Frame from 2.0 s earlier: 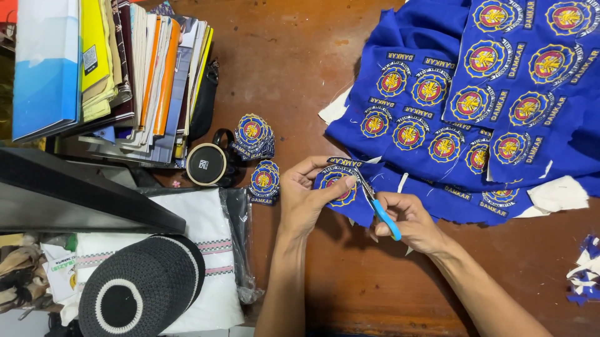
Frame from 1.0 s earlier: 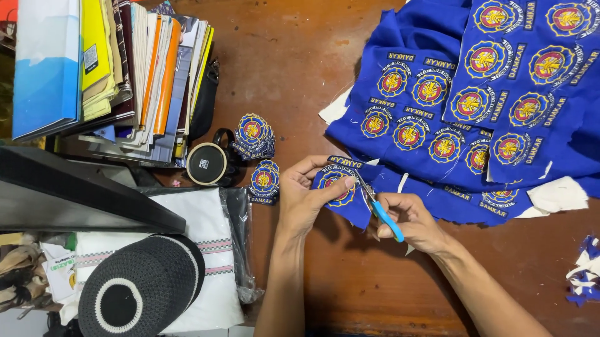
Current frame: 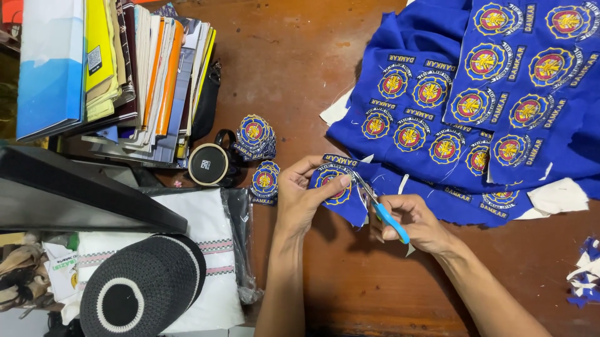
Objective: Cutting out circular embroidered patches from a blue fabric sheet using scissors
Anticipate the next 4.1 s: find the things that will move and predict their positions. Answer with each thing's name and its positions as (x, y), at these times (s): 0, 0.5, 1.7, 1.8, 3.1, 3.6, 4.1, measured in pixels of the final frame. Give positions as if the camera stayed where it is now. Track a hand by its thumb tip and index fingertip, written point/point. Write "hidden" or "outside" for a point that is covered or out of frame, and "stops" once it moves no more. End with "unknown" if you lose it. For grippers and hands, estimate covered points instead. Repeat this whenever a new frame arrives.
right hand: (376, 235)/(385, 232) (378, 231)/(389, 230) (365, 229)/(376, 226) (366, 228)/(377, 225) (364, 231)/(376, 229) stops

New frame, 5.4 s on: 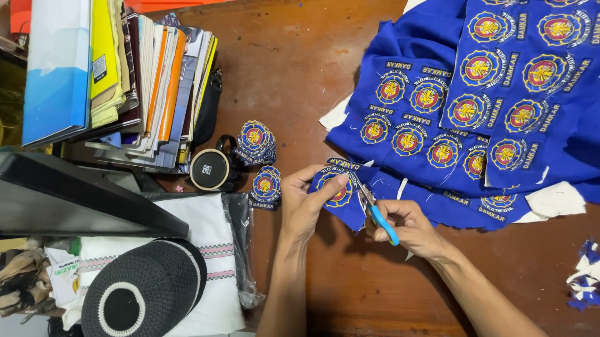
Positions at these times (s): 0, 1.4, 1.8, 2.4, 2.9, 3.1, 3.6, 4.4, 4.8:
scissors with light blue handles: (374, 210) (375, 210) (375, 210) (378, 212) (377, 212) (378, 211) (388, 215) (389, 224) (389, 226)
blue fabric piece with one embroidered patch: (336, 190) (335, 192) (334, 192) (344, 195) (343, 197) (342, 197) (356, 196) (357, 200) (357, 202)
left hand: (348, 178)/(342, 171) (347, 177)/(341, 172) (348, 178)/(342, 172) (345, 180)/(340, 161) (339, 170)/(341, 164) (343, 172)/(340, 162) (357, 173)/(355, 166) (361, 178)/(354, 172) (364, 178)/(355, 174)
right hand: (364, 236)/(376, 234) (365, 236)/(379, 234) (365, 236)/(379, 234) (366, 236)/(378, 234) (366, 232)/(379, 231) (369, 234)/(379, 232) (377, 234)/(370, 224) (371, 233)/(372, 223) (368, 231)/(367, 218)

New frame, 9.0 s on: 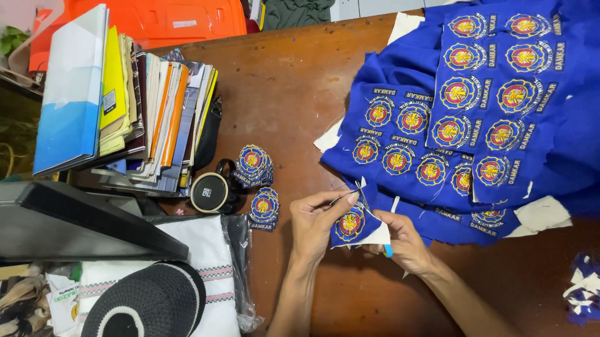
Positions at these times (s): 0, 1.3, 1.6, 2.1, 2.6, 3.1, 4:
scissors with light blue handles: (385, 243) (369, 223) (368, 228) (370, 231) (372, 238) (370, 238) (366, 227)
blue fabric piece with one embroidered patch: (350, 222) (334, 225) (333, 226) (324, 231) (311, 237) (310, 237) (332, 223)
left hand: (360, 197)/(352, 190) (343, 199)/(336, 191) (346, 200)/(339, 192) (346, 209)/(341, 200) (334, 220)/(334, 209) (331, 222)/(333, 210) (340, 197)/(339, 193)
right hand: (362, 247)/(368, 240) (362, 245)/(376, 246) (362, 252)/(372, 247) (365, 260)/(377, 252) (380, 272)/(396, 261) (377, 270)/(397, 260) (365, 252)/(366, 245)

